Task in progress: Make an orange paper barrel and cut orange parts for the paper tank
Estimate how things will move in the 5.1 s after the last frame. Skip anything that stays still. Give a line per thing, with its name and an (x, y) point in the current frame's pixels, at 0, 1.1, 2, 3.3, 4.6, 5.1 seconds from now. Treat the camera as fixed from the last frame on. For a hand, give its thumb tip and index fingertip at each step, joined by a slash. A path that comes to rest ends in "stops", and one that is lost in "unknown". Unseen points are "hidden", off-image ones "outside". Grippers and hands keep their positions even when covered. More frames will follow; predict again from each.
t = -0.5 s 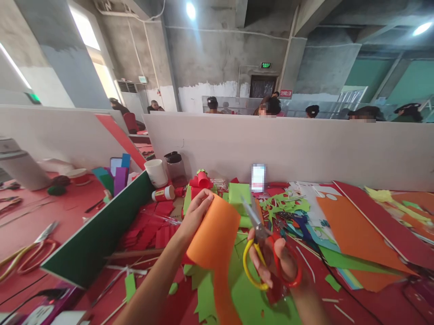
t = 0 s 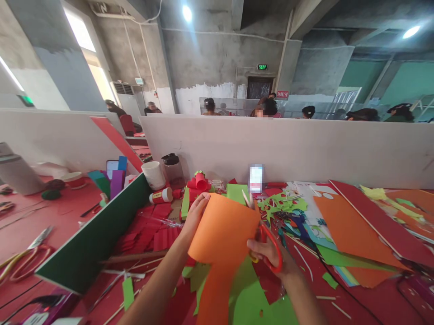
scissors with red and yellow handles: hidden (283, 228) (253, 253) (246, 244) stops
L-shaped orange paper sheet: hidden (256, 253) (268, 240) (270, 238) stops

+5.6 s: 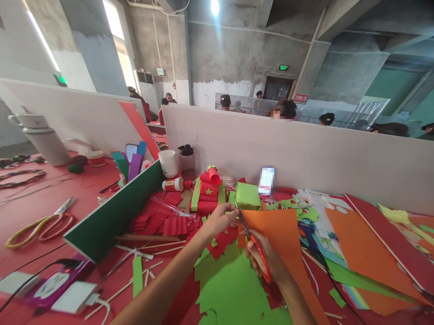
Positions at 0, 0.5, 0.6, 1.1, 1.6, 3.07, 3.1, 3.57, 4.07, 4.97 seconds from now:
scissors with red and yellow handles: (253, 243) (253, 243) (253, 243) (250, 243) (249, 244) (250, 244) (251, 243) (290, 238) (309, 236) (268, 237)
L-shaped orange paper sheet: (278, 237) (274, 228) (270, 227) (267, 224) (267, 224) (267, 224) (267, 224) (258, 234) (247, 236) (248, 272)
left hand: (242, 211)/(237, 216) (242, 212)/(237, 216) (242, 212)/(237, 216) (242, 211)/(239, 215) (242, 211)/(239, 216) (240, 212)/(240, 217) (241, 214)/(241, 219) (246, 226)/(244, 228) (229, 216)/(227, 219) (248, 238)/(247, 242)
right hand: (248, 240)/(241, 235) (249, 239)/(241, 236) (250, 239)/(240, 237) (250, 237)/(240, 236) (247, 239)/(239, 238) (245, 241)/(239, 238) (247, 241)/(240, 238) (295, 236)/(275, 223) (318, 229)/(289, 226) (252, 239)/(256, 226)

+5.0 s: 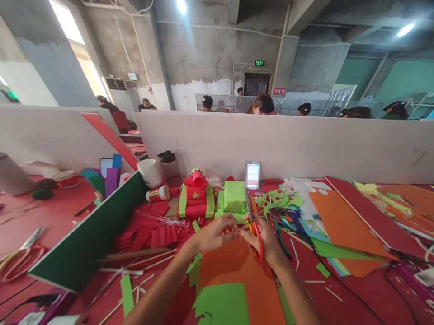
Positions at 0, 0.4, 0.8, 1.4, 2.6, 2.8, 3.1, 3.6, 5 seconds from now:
scissors with red and yellow handles: (256, 229) (254, 229) (259, 224) (261, 223) (260, 223) (260, 223) (260, 223) (258, 225) (243, 237)
tiny orange paper piece: (237, 231) (238, 231) (233, 233) (225, 223) (236, 237) (237, 234) (242, 230) (242, 225) (228, 211)
left hand: (237, 234)/(237, 238) (238, 235)/(237, 237) (234, 240)/(234, 242) (227, 221)/(226, 224) (232, 236)/(238, 245) (240, 235)/(240, 240) (243, 232)/(237, 238) (242, 227)/(240, 229) (229, 210)/(228, 214)
right hand: (240, 234)/(244, 220) (241, 234)/(244, 221) (248, 225)/(251, 217) (250, 222)/(255, 214) (248, 222)/(254, 214) (249, 222)/(254, 214) (248, 223)/(253, 214) (247, 223)/(251, 217) (235, 237)/(233, 231)

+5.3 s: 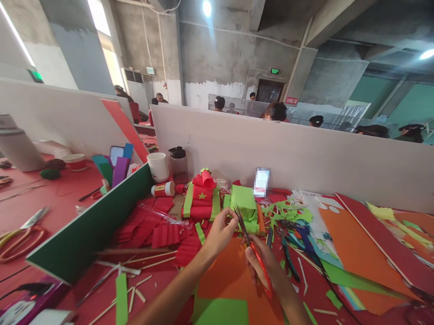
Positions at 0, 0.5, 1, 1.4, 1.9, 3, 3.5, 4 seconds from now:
scissors with red and yellow handles: (252, 249) (252, 249) (252, 249) (252, 249) (253, 249) (252, 248) (266, 239) (265, 240)
tiny orange paper piece: (237, 218) (237, 218) (237, 217) (237, 217) (238, 217) (238, 217) (250, 238) (249, 238)
left hand: (237, 220)/(236, 222) (237, 220)/(236, 222) (237, 221)/(237, 222) (236, 221)/(236, 222) (240, 217)/(237, 223) (239, 218)/(237, 223) (249, 240)/(247, 243) (248, 242)/(245, 246)
right hand: (244, 247)/(239, 240) (245, 246)/(238, 240) (244, 247)/(239, 241) (244, 247)/(239, 243) (245, 247)/(240, 243) (239, 251)/(240, 241) (250, 241)/(257, 231) (251, 241)/(256, 232)

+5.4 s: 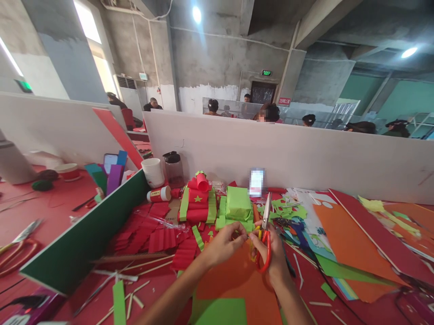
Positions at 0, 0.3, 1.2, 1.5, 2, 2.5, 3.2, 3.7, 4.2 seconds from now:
scissors with red and yellow handles: (264, 236) (261, 238) (247, 248) (247, 248) (249, 246) (259, 238) (260, 237) (249, 242) (245, 248)
tiny orange paper piece: (248, 234) (242, 229) (233, 219) (234, 219) (236, 220) (244, 237) (245, 237) (232, 219) (229, 215)
left hand: (247, 236)/(246, 241) (243, 227)/(241, 231) (234, 219)/(232, 222) (234, 219)/(232, 223) (236, 221)/(233, 225) (244, 240)/(242, 243) (241, 239)/(243, 241) (233, 221)/(232, 224) (231, 215)/(229, 220)
right hand: (250, 235)/(256, 226) (250, 235)/(252, 229) (237, 246)/(235, 240) (237, 246)/(235, 241) (236, 247)/(238, 240) (245, 240)/(251, 230) (246, 238)/(251, 230) (238, 252)/(240, 235) (239, 249)/(234, 240)

